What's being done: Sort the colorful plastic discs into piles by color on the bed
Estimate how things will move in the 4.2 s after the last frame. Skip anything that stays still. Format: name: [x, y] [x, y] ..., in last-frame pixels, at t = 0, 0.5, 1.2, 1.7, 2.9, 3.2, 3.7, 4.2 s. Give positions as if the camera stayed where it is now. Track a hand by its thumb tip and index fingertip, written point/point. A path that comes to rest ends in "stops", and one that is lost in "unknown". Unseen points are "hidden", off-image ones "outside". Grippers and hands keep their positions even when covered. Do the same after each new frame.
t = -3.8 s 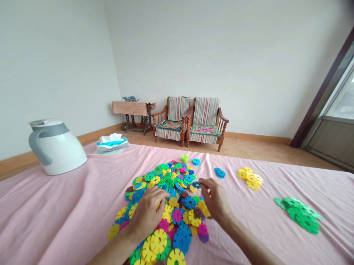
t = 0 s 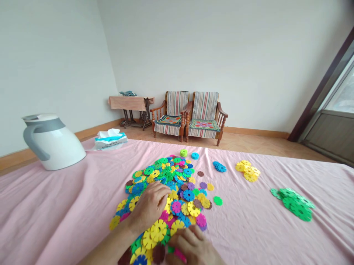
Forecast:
blue plastic disc: hidden hidden hidden [208, 208] [222, 171] [222, 171] [222, 171] hidden
blue plastic disc: hidden [198, 206] [198, 206] [198, 206] [198, 206] [199, 205] [210, 187] [223, 174]
right hand: [166, 257]/[168, 256] [213, 205]/[206, 203] [209, 208]/[202, 196] [212, 213]/[208, 206] [227, 177]/[225, 175] [200, 210]/[194, 202] [212, 188]/[209, 191] [225, 181]/[224, 178]

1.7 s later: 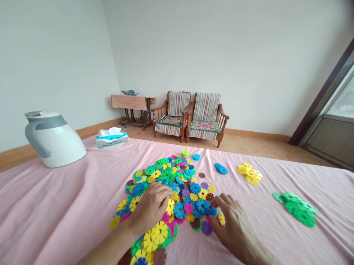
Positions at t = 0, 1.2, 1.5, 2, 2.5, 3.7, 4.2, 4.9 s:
blue plastic disc: [211, 211] [225, 174] [225, 174] [225, 174] hidden hidden hidden hidden
blue plastic disc: [202, 207] [202, 207] [201, 208] [212, 189] [225, 176] hidden hidden hidden
blue plastic disc: [195, 188] [195, 188] [195, 188] [195, 188] [195, 188] [224, 180] [227, 178] [227, 178]
right hand: [214, 216]/[210, 208] [229, 179]/[227, 178] [202, 212]/[196, 204] [214, 190]/[211, 193] [228, 183]/[227, 180] [225, 180]/[224, 179] [227, 183]/[224, 180] [198, 217]/[202, 216]

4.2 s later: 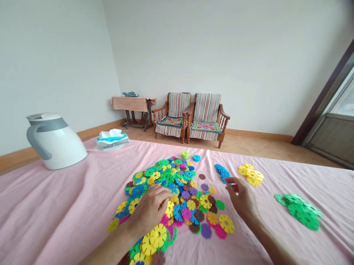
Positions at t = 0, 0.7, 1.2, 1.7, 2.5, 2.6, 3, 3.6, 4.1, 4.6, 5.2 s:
blue plastic disc: hidden [191, 212] [195, 210] [199, 207] [229, 185] [229, 185] [229, 185] [229, 185] hidden hidden hidden
blue plastic disc: [179, 212] [179, 212] [179, 212] [179, 212] [179, 212] [179, 212] [178, 217] [207, 194] [231, 189] stops
blue plastic disc: hidden hidden hidden [201, 225] [201, 225] [201, 225] [201, 225] [201, 225] [201, 225] [201, 225] [200, 211]
right hand: [227, 184]/[224, 181] [197, 220]/[202, 218] [191, 218]/[190, 220] [202, 207]/[196, 201] [205, 199]/[197, 197] [191, 215]/[178, 204] [180, 224]/[173, 221] [209, 189]/[206, 192] [239, 185]/[235, 183] [212, 203]/[208, 207] [201, 205]/[205, 220]

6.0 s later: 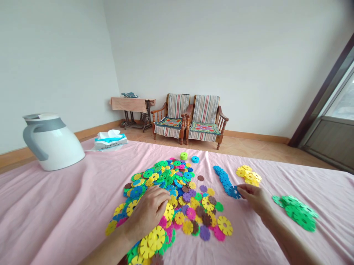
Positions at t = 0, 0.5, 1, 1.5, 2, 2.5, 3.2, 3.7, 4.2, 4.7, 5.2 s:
blue plastic disc: hidden hidden hidden hidden [177, 207] [181, 212] [183, 211] [190, 211] [191, 207] [234, 190] hidden
left hand: [167, 200]/[173, 203] [168, 200]/[174, 203] [175, 212]/[183, 219] [168, 202]/[177, 193] [173, 212]/[183, 202] [174, 215]/[186, 203] [175, 218]/[190, 198] [185, 211]/[191, 208] [184, 210]/[189, 206] [172, 197]/[176, 197] [169, 197]/[175, 198]
right hand: [237, 188]/[235, 189] [248, 177]/[243, 175] [205, 203]/[200, 205] [201, 208]/[196, 210] [201, 207]/[196, 210] [200, 209]/[194, 212] [196, 213]/[188, 212] [195, 217]/[186, 208] [198, 207]/[196, 212] [240, 186]/[238, 185] [221, 191]/[221, 198]

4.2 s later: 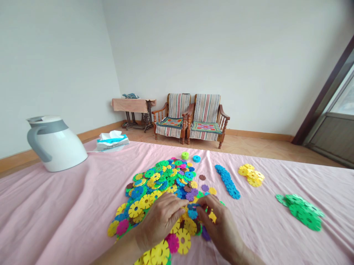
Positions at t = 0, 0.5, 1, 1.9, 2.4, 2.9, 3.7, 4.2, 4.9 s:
blue plastic disc: [192, 206] [236, 189] hidden hidden hidden hidden hidden hidden hidden
blue plastic disc: hidden [180, 195] [180, 195] [188, 188] [201, 200] [238, 190] [239, 191] hidden hidden
blue plastic disc: hidden hidden hidden hidden hidden hidden [180, 188] [193, 194] [234, 188]
left hand: [185, 209]/[190, 206] [173, 197]/[177, 197] [170, 197]/[176, 197] [185, 185]/[186, 189] [200, 198]/[200, 200] [176, 187]/[180, 189] [179, 195]/[182, 194] [190, 188]/[187, 195] [184, 182]/[187, 185]
right hand: [199, 206]/[197, 211] [242, 185]/[240, 184] [223, 190]/[223, 197] [220, 193]/[219, 201] [203, 199]/[202, 202] [243, 183]/[241, 180] [247, 185]/[243, 183] [220, 190]/[215, 190] [239, 183]/[237, 180]

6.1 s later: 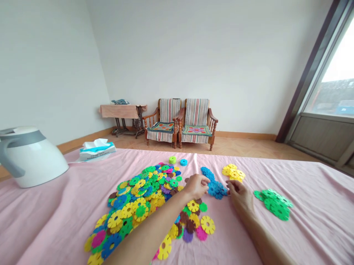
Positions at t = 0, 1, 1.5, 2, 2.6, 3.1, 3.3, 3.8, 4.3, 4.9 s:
blue plastic disc: [212, 188] [215, 195] [215, 195] hidden hidden hidden hidden hidden hidden hidden
yellow plastic disc: [193, 205] [193, 205] [193, 205] [193, 205] [194, 206] [237, 179] [235, 179] [235, 179] hidden hidden
yellow plastic disc: [207, 225] [207, 225] [207, 225] [207, 225] [207, 225] [207, 225] [207, 225] [208, 223] [234, 183] [233, 181]
left hand: [206, 188]/[210, 183] [147, 192]/[149, 187] [157, 195]/[162, 191] [158, 199]/[163, 196] stops
right hand: [229, 183]/[225, 183] [227, 185]/[226, 184] [228, 184]/[226, 183] [195, 211]/[192, 205] [195, 210]/[194, 204] [238, 179]/[238, 180] [233, 179]/[233, 180] [214, 235]/[198, 209] [232, 181]/[234, 185] [213, 183]/[211, 182]

